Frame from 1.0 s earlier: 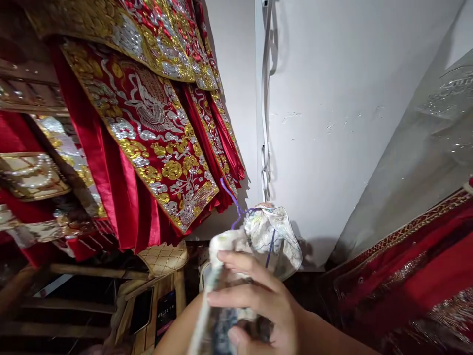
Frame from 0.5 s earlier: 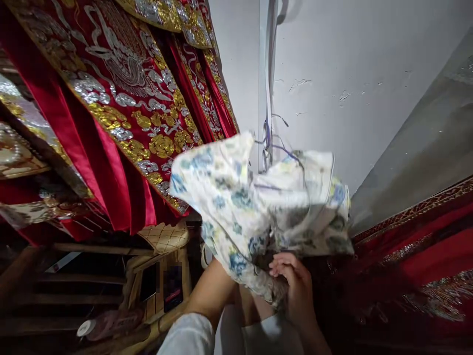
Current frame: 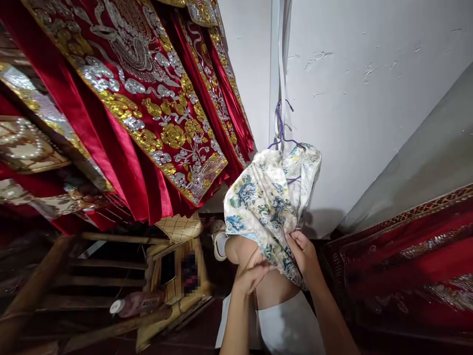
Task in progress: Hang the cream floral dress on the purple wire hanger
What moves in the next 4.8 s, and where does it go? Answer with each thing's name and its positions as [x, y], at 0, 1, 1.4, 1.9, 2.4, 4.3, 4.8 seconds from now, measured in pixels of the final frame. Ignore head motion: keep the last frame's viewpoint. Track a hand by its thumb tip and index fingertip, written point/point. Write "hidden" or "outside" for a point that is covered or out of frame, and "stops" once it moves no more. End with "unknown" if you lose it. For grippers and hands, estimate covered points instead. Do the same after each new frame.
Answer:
cream floral dress: [270, 207] [275, 206] [271, 205] [292, 198] [280, 206] [308, 221] [301, 250]
left hand: [264, 260]/[275, 242] [271, 244]/[273, 240] [255, 241]/[254, 236] [286, 246]/[288, 249] [286, 239]/[286, 240] [301, 256]/[296, 260] [288, 240]/[288, 249]
right hand: [286, 234]/[293, 248] [285, 228]/[284, 240] [290, 228]/[298, 240] [284, 246]/[287, 258] [283, 160]/[283, 168] [301, 224]/[290, 239] [296, 239]/[299, 239]

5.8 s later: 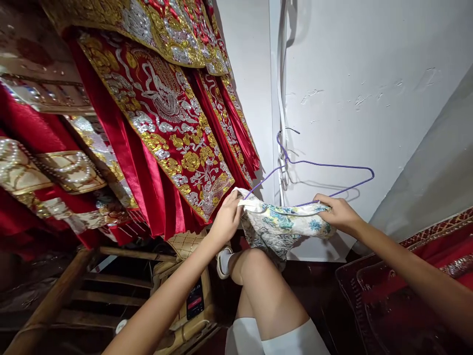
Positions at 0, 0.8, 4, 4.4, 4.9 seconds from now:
cream floral dress: [281, 225] [285, 241] [295, 224] [286, 218] [276, 216]
purple wire hanger: [303, 181] [302, 188] [306, 169] [283, 177] [282, 176]
left hand: [241, 206]/[247, 203] [248, 189]/[252, 188] [244, 199]/[258, 195] [275, 234]/[265, 221] [279, 247]/[268, 231]
right hand: [321, 214]/[317, 212] [308, 224]/[301, 222] [342, 197]/[351, 174] [314, 205]/[320, 178] [303, 260]/[299, 259]

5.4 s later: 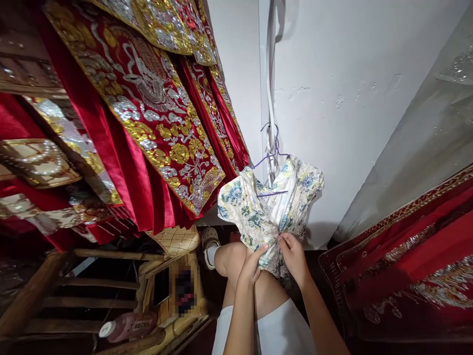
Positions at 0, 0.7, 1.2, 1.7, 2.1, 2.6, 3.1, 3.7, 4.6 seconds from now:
cream floral dress: [270, 209] [278, 198] [274, 204] [288, 205] [279, 195] [292, 223] [310, 267] [273, 220] [276, 216]
purple wire hanger: [271, 170] [271, 170] [271, 170] [271, 170] [271, 170] [271, 170] [271, 170] [271, 170] [295, 168]
left hand: [268, 244]/[261, 228] [282, 253]/[282, 252] [284, 264]/[286, 271] [274, 193]/[275, 183] [230, 166]/[231, 170] unknown
right hand: [275, 234]/[277, 241] [274, 248]/[279, 259] [288, 186]/[287, 193] [284, 184]/[284, 192] [279, 201]/[284, 212] [281, 250]/[286, 263] [292, 240]/[292, 247] [290, 188]/[282, 178] [307, 199]/[301, 199]

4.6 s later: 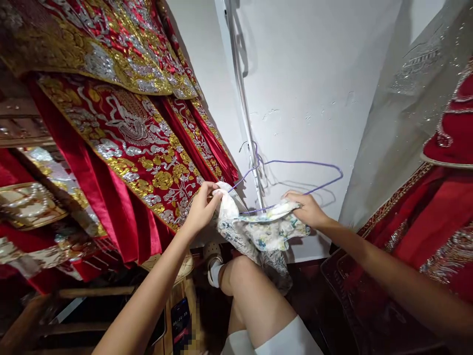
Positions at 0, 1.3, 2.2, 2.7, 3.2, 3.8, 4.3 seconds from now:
cream floral dress: [265, 232] [281, 232] [243, 258] [260, 241] [267, 233] [264, 227] [271, 221]
purple wire hanger: [279, 181] [258, 182] [225, 206] [249, 192] [257, 187] stops

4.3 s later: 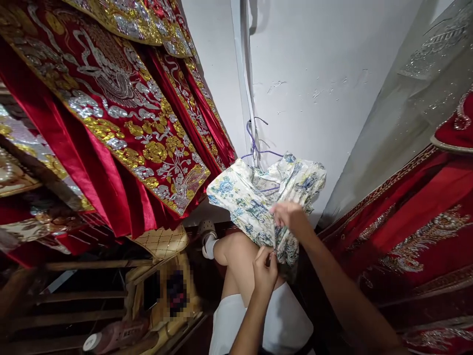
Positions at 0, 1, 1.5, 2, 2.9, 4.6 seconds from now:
cream floral dress: [266, 202] [256, 199] [256, 217] [282, 259] [254, 216] [274, 206]
left hand: [274, 252]/[277, 261] [193, 170]/[199, 173] [218, 230]/[219, 236] [280, 252]/[290, 256] [217, 231]/[210, 231] [208, 172]/[213, 170]
right hand: [269, 208]/[270, 216] [264, 200]/[270, 210] [262, 247]/[267, 257] [276, 232]/[271, 247] [271, 187]/[261, 182] [328, 144]/[310, 141]

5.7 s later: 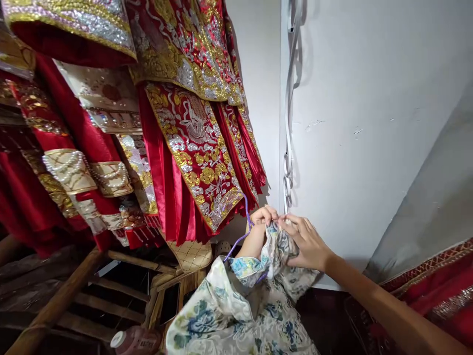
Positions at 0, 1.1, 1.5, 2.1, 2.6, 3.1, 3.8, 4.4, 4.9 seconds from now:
cream floral dress: [248, 301] [287, 232] [284, 231] [292, 224] [292, 226] [293, 223] [296, 224] [285, 224] [295, 229]
purple wire hanger: [245, 247] [292, 192] stops
left hand: [280, 220]/[270, 223] [278, 266]/[279, 259] [290, 274]/[282, 258] [297, 280]/[301, 285] [292, 284]/[297, 281] [292, 282]/[298, 290] [292, 284]/[296, 291] [298, 286]/[303, 285] [293, 200]/[296, 203]
right hand: [287, 249]/[278, 217] [295, 269]/[294, 282] unknown

